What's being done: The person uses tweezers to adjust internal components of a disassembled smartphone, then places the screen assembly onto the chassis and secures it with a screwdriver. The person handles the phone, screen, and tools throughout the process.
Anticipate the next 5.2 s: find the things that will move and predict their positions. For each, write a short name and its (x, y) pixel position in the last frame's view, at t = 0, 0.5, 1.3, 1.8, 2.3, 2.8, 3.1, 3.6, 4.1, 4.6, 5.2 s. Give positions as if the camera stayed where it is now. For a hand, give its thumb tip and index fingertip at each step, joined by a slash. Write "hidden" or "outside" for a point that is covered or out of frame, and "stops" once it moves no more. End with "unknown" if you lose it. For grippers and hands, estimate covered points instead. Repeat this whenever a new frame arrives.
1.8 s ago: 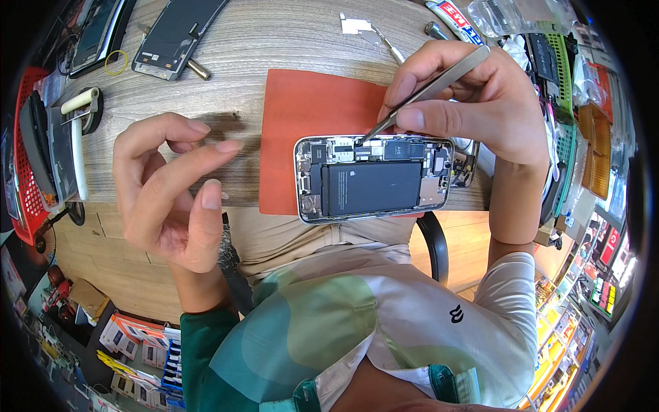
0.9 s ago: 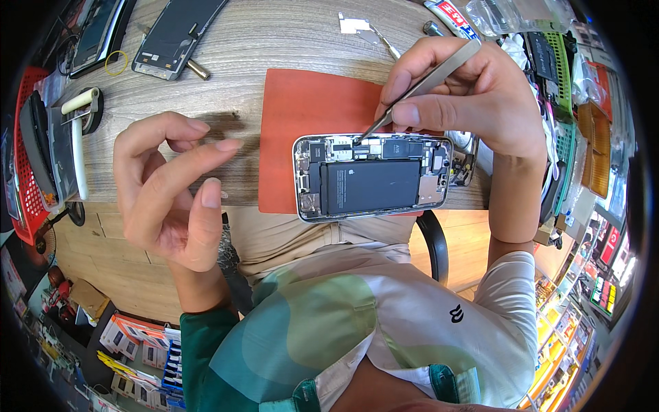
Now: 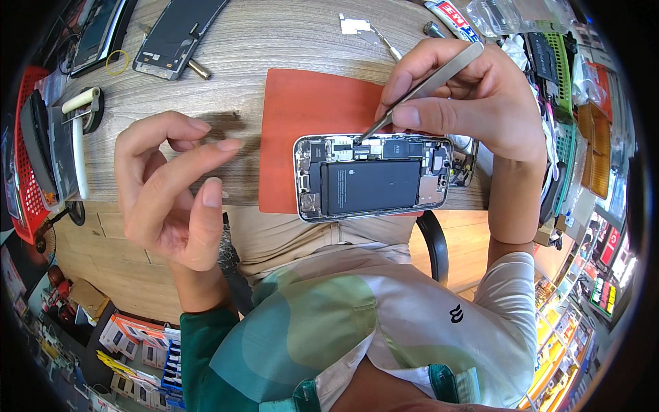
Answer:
metal tweezers: (425, 89) (422, 85) (426, 85) (427, 86) (425, 86) (424, 87) (425, 87) (427, 90) (429, 94) (433, 102) (432, 100)

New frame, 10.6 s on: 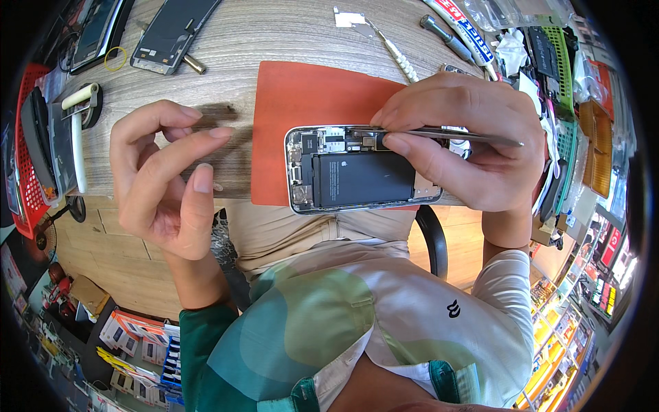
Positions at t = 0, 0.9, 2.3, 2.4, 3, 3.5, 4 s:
metal tweezers: (439, 134) (440, 134) (459, 121) (486, 120) (517, 166) (496, 161) (490, 163)
left hand: (215, 172)/(214, 126) (215, 170)/(213, 125) (212, 168)/(211, 122) (208, 165)/(208, 119) (203, 148)/(205, 117) (312, 189)/(346, 158) (327, 185)/(343, 139)
right hand: (408, 143)/(401, 126) (410, 147)/(403, 130) (420, 133)/(417, 111) (442, 131)/(444, 104) (511, 151)/(520, 142) (493, 145)/(502, 132) (488, 144)/(499, 133)

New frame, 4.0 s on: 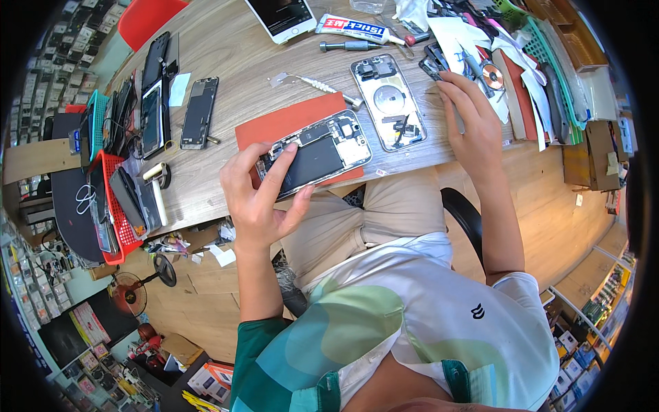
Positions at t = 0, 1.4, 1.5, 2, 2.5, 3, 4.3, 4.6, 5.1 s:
metal tweezers: (456, 113) (447, 114) (448, 114) (448, 112) (447, 111) (431, 106) (425, 104) stops
right hand: (446, 99)/(442, 82) (448, 108)/(436, 82) (450, 111)/(435, 85) (447, 105)/(436, 84) (452, 111)/(434, 83) (454, 107)/(429, 82) unknown

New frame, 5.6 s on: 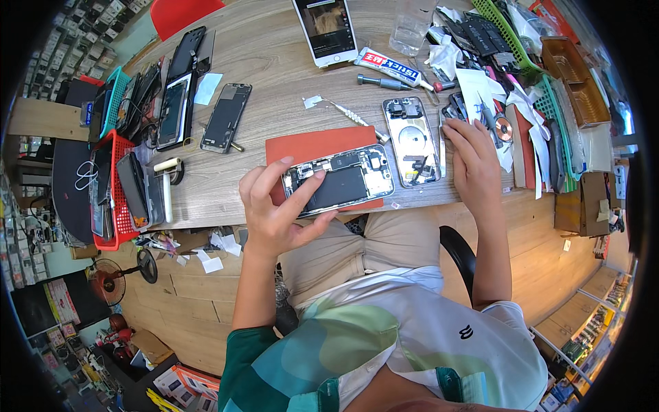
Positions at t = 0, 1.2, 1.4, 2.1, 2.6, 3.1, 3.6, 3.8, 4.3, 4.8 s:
left hand: (327, 208)/(318, 177) (329, 215)/(317, 179) (323, 215)/(307, 174) (318, 208)/(297, 167) (317, 207)/(297, 167) unknown

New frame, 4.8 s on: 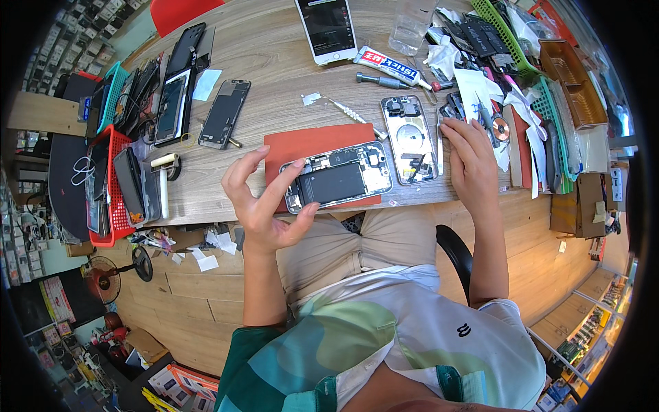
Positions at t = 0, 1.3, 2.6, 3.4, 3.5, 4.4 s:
black phone screen assembly: (224, 113) (224, 113) (224, 113) (224, 113) (224, 113) (214, 99)

